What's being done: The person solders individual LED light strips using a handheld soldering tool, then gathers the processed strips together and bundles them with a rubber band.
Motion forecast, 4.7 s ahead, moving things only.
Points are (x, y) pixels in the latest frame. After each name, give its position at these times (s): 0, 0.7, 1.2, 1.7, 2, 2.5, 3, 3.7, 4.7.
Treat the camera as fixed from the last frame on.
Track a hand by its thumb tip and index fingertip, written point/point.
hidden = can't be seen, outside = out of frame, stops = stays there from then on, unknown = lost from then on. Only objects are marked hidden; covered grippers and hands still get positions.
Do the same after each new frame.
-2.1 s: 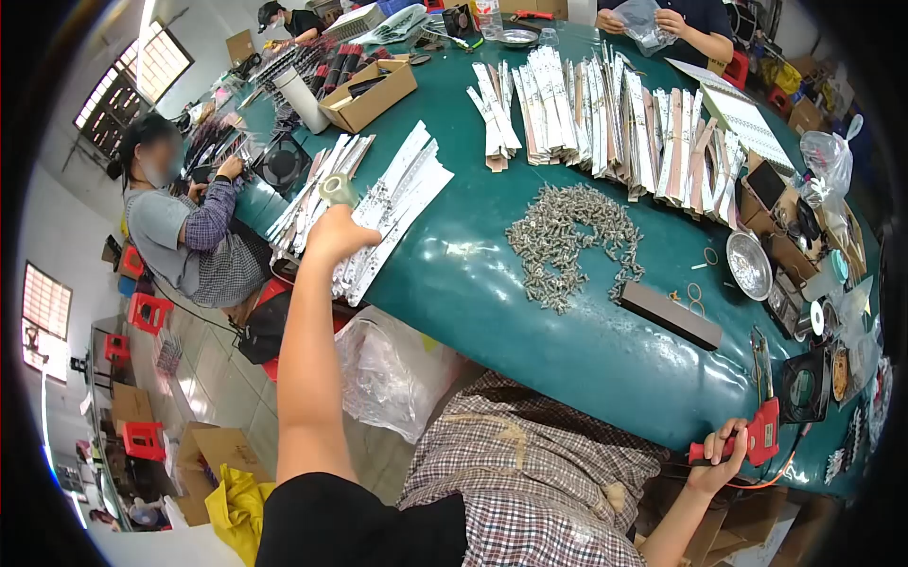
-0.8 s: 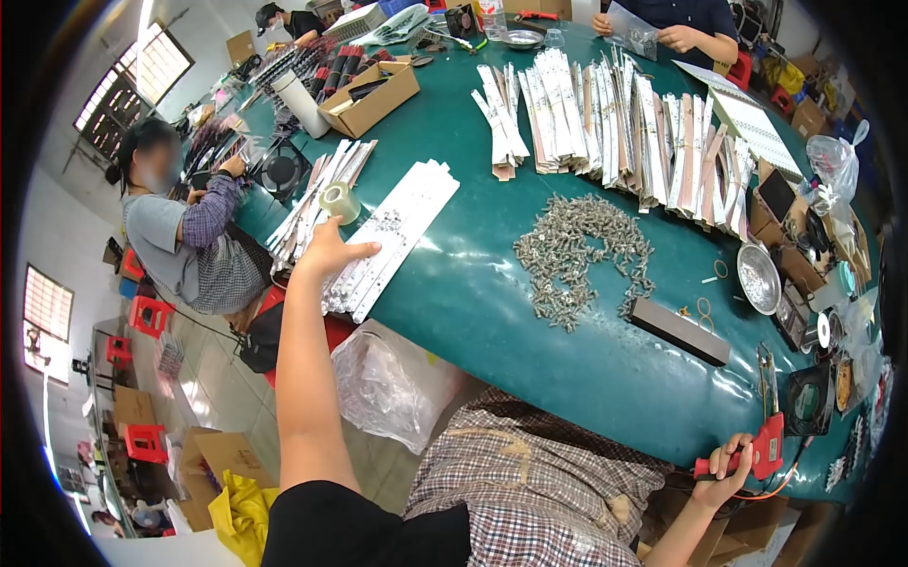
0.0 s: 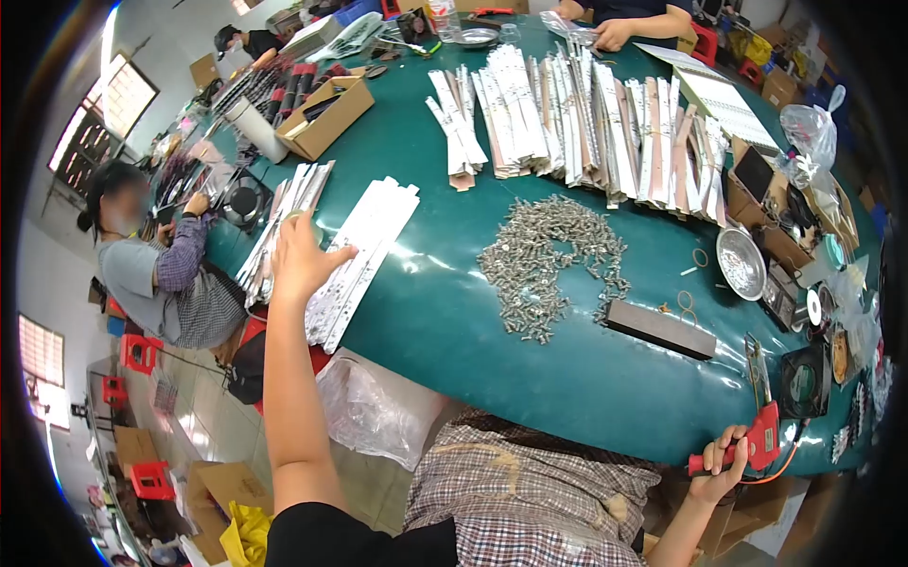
red soldering gun: (763, 432) (763, 431) (764, 441) (785, 479) (718, 465) (761, 369) (789, 398) (765, 361) (817, 340)
bundle of white and copper LED strips: (458, 126) (452, 112) (455, 51) (719, 424) (686, 474) (709, 354) (734, 381) (698, 429) (703, 398)
thin rubber band: hidden hidden (453, 36) (710, 388) (688, 350) (650, 293) (709, 335) (695, 354) (753, 373)
left hand: (350, 251)/(306, 210) (467, 127)/(459, 140) (454, 82)/(448, 93) (705, 468)/(689, 448) (682, 506)/(666, 498) (671, 363)/(680, 363) (743, 363)/(739, 369) (727, 404)/(725, 401) (731, 367)/(722, 374)
right hand: (745, 439)/(737, 435) (747, 439)/(738, 433) (741, 444)/(740, 438) (730, 470)/(778, 455) (684, 498)/(730, 459) (718, 411)/(758, 379) (739, 436)/(781, 387) (734, 376)/(770, 361) (799, 366)/(818, 355)

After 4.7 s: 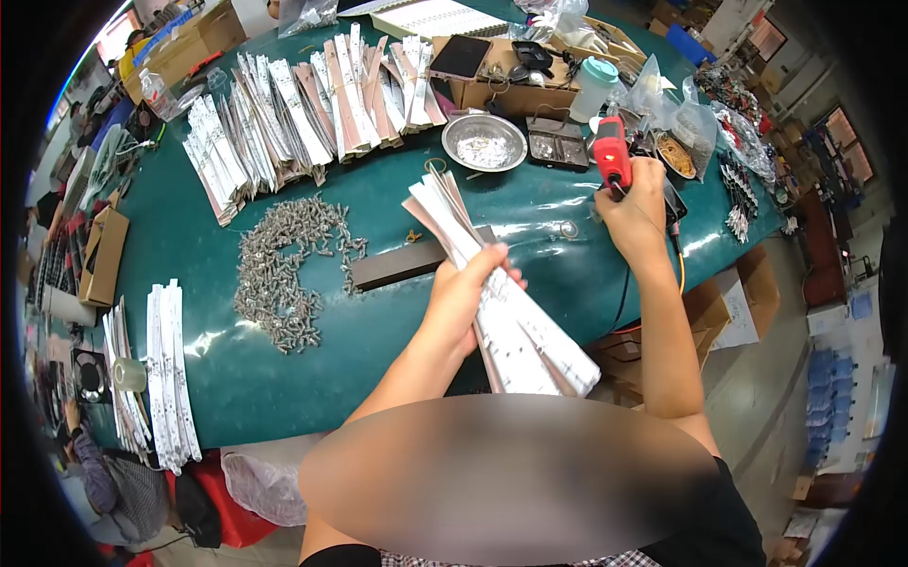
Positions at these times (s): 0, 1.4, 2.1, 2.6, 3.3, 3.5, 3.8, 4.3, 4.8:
red soldering gun: (611, 153) (651, 208) (601, 340) (531, 346) (540, 325) (539, 325) (539, 327) (511, 314) (507, 319)
bundle of white and copper LED strips: (494, 293) (502, 272) (462, 258) stops
single white LED strip: hidden (584, 183) (505, 303) (428, 311) (448, 299) (449, 300) (448, 300) (416, 309) (414, 312)
left hand: (502, 245)/(503, 257) (506, 315)/(471, 289) (496, 373)/(492, 359) (297, 336)/(286, 300) (334, 306)/(303, 271) (327, 314)/(322, 291) (367, 322)/(362, 316) (402, 337)/(405, 326) (403, 338)/(405, 329)
right hand: (607, 190)/(623, 166) (613, 246)/(641, 210) (518, 413)/(561, 330) (454, 408)/(480, 351) (467, 387)/(495, 331) (468, 386)/(494, 331) (469, 385)/(495, 330) (442, 368)/(470, 319) (439, 372)/(465, 325)

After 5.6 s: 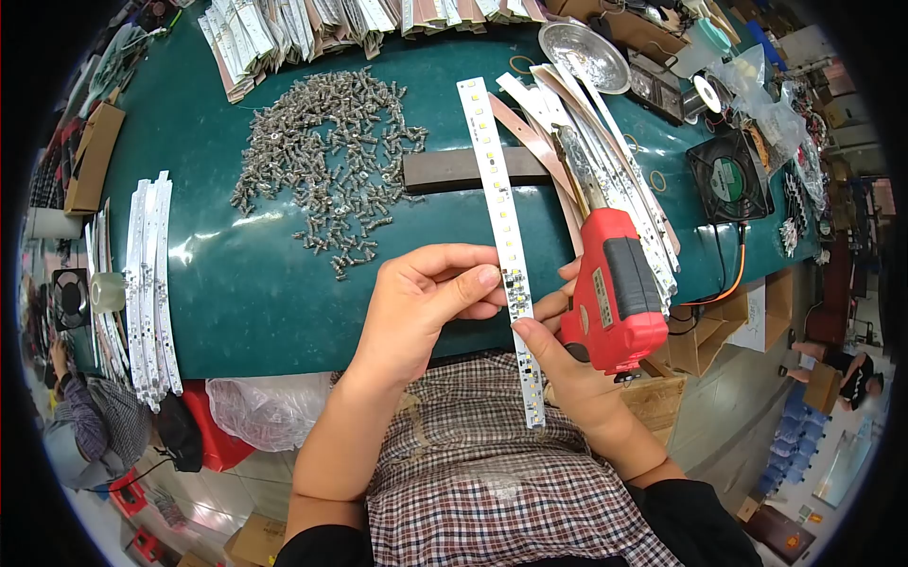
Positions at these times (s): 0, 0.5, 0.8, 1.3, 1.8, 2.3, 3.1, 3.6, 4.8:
red soldering gun: (613, 281) (601, 294) (597, 286) (644, 365) (612, 367) (607, 368) (586, 370) (589, 375) (602, 374)
single white LED strip: (508, 248) (504, 245) (504, 249) (493, 240) (491, 241) (494, 241) (507, 230) (505, 231) (497, 240)
small metal component: (499, 274) (503, 270) (497, 257) (483, 240) (487, 238) hidden hidden hidden hidden
left hand: (486, 267)/(493, 254) (497, 262)/(494, 257) (493, 247)/(492, 246) (470, 248)/(462, 223) (476, 246)/(482, 229) (481, 248)/(485, 230) (488, 249)/(492, 227) (487, 250)/(492, 223) (475, 245)/(489, 217)
right hand: (517, 327)/(557, 269) (515, 332)/(549, 300) (523, 314)/(559, 281) (576, 404)/(595, 360) (557, 397)/(567, 375) (553, 394)/(563, 373) (574, 407)/(603, 384) (575, 410)/(605, 384) (553, 401)/(567, 374)

